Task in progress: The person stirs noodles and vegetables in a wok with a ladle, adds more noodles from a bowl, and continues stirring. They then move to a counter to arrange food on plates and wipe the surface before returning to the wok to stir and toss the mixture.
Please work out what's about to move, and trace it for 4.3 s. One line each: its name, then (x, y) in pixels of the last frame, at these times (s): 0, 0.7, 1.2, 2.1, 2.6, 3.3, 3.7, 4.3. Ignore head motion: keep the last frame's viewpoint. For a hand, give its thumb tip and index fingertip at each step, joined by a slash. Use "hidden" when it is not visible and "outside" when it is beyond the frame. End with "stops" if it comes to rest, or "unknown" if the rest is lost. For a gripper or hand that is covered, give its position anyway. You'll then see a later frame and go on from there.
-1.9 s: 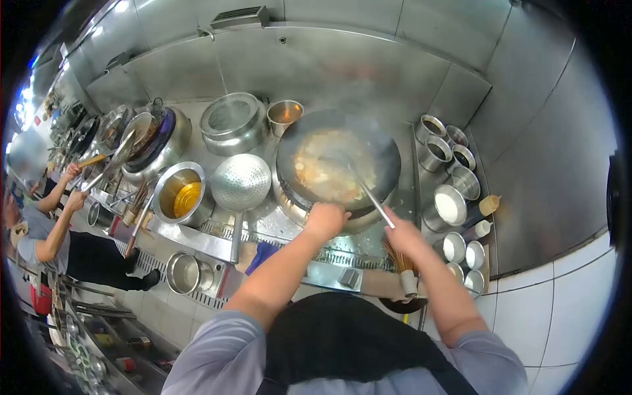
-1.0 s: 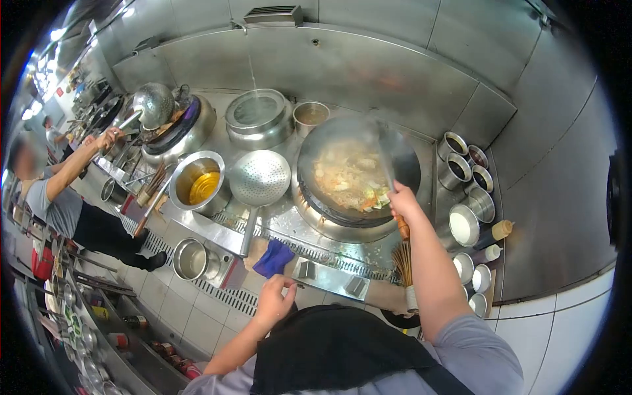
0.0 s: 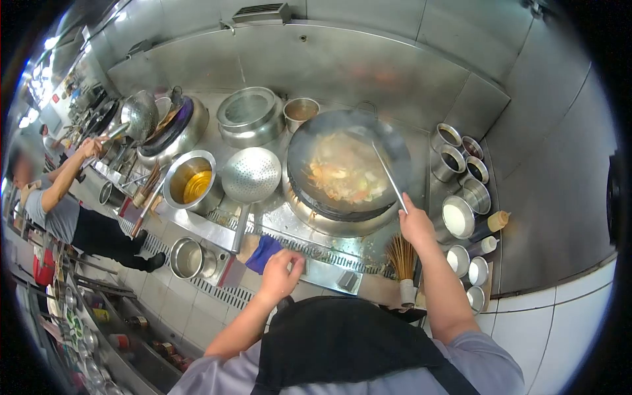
long steel ladle with wooden handle: (387, 173) (386, 191) (374, 200) (306, 232) (369, 195) (369, 187) (396, 215) (371, 188)
small steel noodle bowl: hidden outside outside outside (164, 371) (266, 206) (326, 134) (314, 117)
left hand: (301, 261)/(298, 259) (271, 287)/(268, 288) (251, 347)/(247, 347) outside (175, 387)/(170, 379) (240, 227)/(242, 223) (311, 138)/(311, 136) (294, 125)/(294, 118)
right hand: (401, 215)/(405, 197) (416, 232)/(412, 210) (389, 229)/(385, 204) (322, 260)/(319, 236) (399, 242)/(393, 215) (386, 230)/(387, 204) (403, 270)/(411, 243) (395, 244)/(396, 213)

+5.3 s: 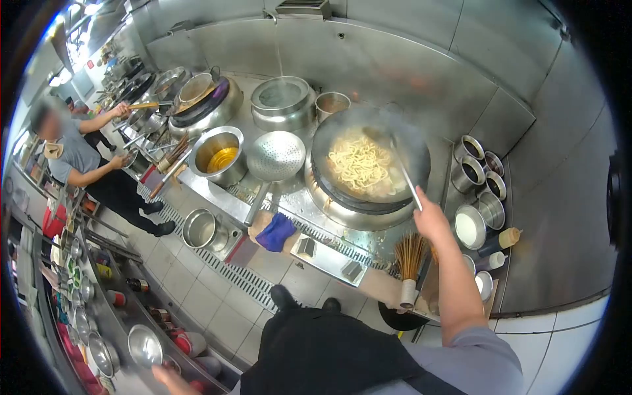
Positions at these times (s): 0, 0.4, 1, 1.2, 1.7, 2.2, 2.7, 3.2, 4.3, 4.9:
long steel ladle with wooden handle: (403, 170) (395, 162) (399, 167) (395, 198) (425, 193) (426, 172) (382, 179) (391, 182) (409, 192) (438, 218)
left hand: (153, 360)/(155, 358) (163, 387)/(167, 388) (159, 382)/(164, 384) (154, 365)/(158, 366) (202, 271)/(209, 283) (298, 228)/(292, 236) (360, 203)/(353, 200) (361, 208)/(350, 206) (360, 206)/(348, 204) (319, 287)/(314, 287)
right hand: (418, 209)/(418, 184) (399, 185)/(399, 165) (421, 214)/(415, 186) (417, 242)/(416, 215) (460, 238)/(453, 216) (423, 211)/(430, 196) (394, 218)/(399, 199) (406, 221)/(411, 202) (417, 245)/(424, 226) (428, 270)/(439, 256)

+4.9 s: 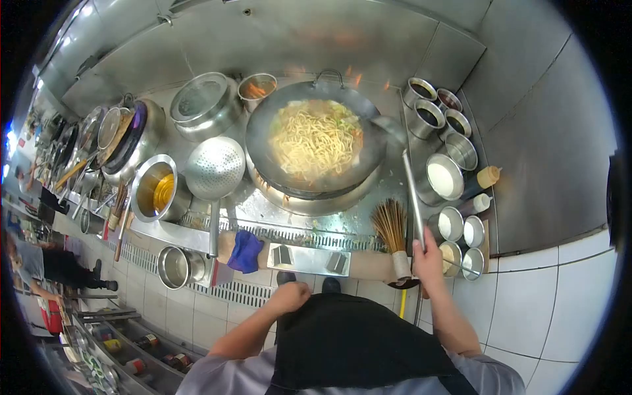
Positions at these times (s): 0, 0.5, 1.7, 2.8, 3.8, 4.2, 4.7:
long steel ladle with wooden handle: (410, 183) (413, 228) (395, 241) (397, 243) stops
right hand: (416, 242)/(423, 224) (419, 276)/(427, 255) (410, 299)/(426, 280) (417, 301)/(430, 287) (428, 300)/(440, 286) (419, 293)/(426, 280) (353, 302)/(358, 289)

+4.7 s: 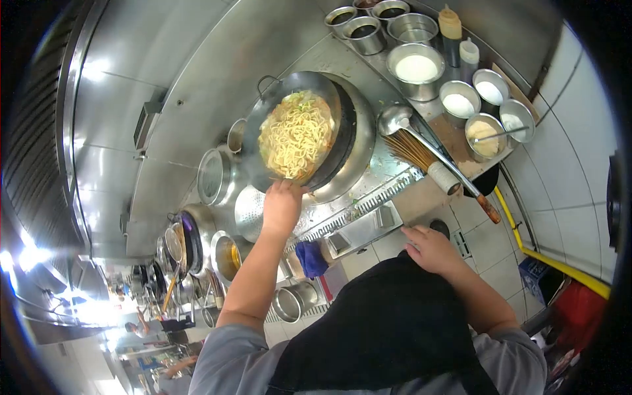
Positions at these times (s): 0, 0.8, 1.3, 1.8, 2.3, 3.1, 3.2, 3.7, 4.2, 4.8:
long steel ladle with wooden handle: (434, 152) (434, 152) (428, 144) (370, 97) (318, 88) (310, 106) (304, 103) (304, 101) (327, 103) (279, 310)
left hand: (303, 190)/(296, 191) (305, 185)/(298, 188) (314, 178)/(310, 187) (313, 178)/(311, 188) (307, 184)/(304, 187) (302, 283)/(300, 284) (304, 285)/(302, 285) (301, 298)/(300, 299) (332, 329)/(331, 330) (358, 364)/(360, 365)
right hand: (407, 247)/(405, 232) (407, 260)/(407, 247) (468, 198)/(469, 176) (406, 168)/(400, 143) (327, 125)/(322, 106) (332, 125)/(313, 112) (328, 130)/(310, 114) (336, 162)/(329, 142) (348, 159)/(344, 143) (290, 332)/(286, 325)

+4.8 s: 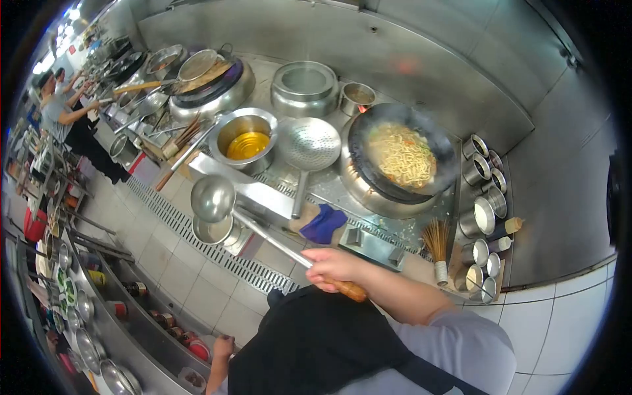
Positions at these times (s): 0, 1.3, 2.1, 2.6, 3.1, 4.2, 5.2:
long steel ladle with wooden handle: (265, 235) (228, 230) (347, 169) (437, 142) (461, 185) (423, 182) (429, 178)
left hand: (234, 338)/(231, 339) (223, 370)/(222, 372) (246, 327)/(242, 329) (274, 328)/(268, 330) (272, 318)/(266, 319) stops
right hand: (309, 274)/(291, 262) (238, 240)/(240, 236) (389, 219)/(368, 203) (441, 165)/(440, 165) (479, 222)/(473, 214) (445, 239)/(446, 214) (444, 222)/(445, 202)

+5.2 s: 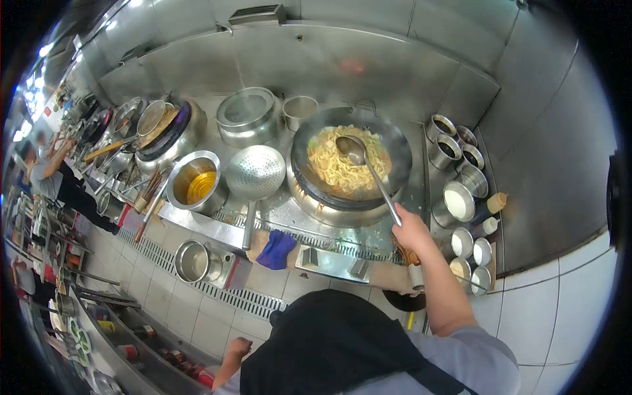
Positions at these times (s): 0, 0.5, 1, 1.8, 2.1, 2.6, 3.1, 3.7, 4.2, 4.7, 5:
long steel ladle with wooden handle: (376, 180) (385, 145) (385, 139) (368, 166) (366, 150) (369, 159) (374, 160) (375, 163) (422, 167) (433, 170) (413, 186)
left hand: (251, 346)/(249, 347) (249, 351)/(248, 351) (250, 347)/(249, 347) (249, 334)/(247, 338) (249, 338)/(246, 341) (246, 341)/(244, 342) (244, 334)/(243, 335) (249, 340)/(245, 343) (247, 334)/(245, 340) (252, 329)/(251, 329) (249, 349)/(247, 348)
right hand: (396, 226)/(396, 202) (386, 181)/(388, 163) (412, 182)/(406, 161) (423, 199)/(407, 178) (400, 192)/(395, 171) (418, 188)/(403, 169) (424, 185)/(412, 171) (410, 200)/(406, 180) (467, 213)/(459, 192) (480, 215)/(473, 194) (464, 224)/(458, 205)

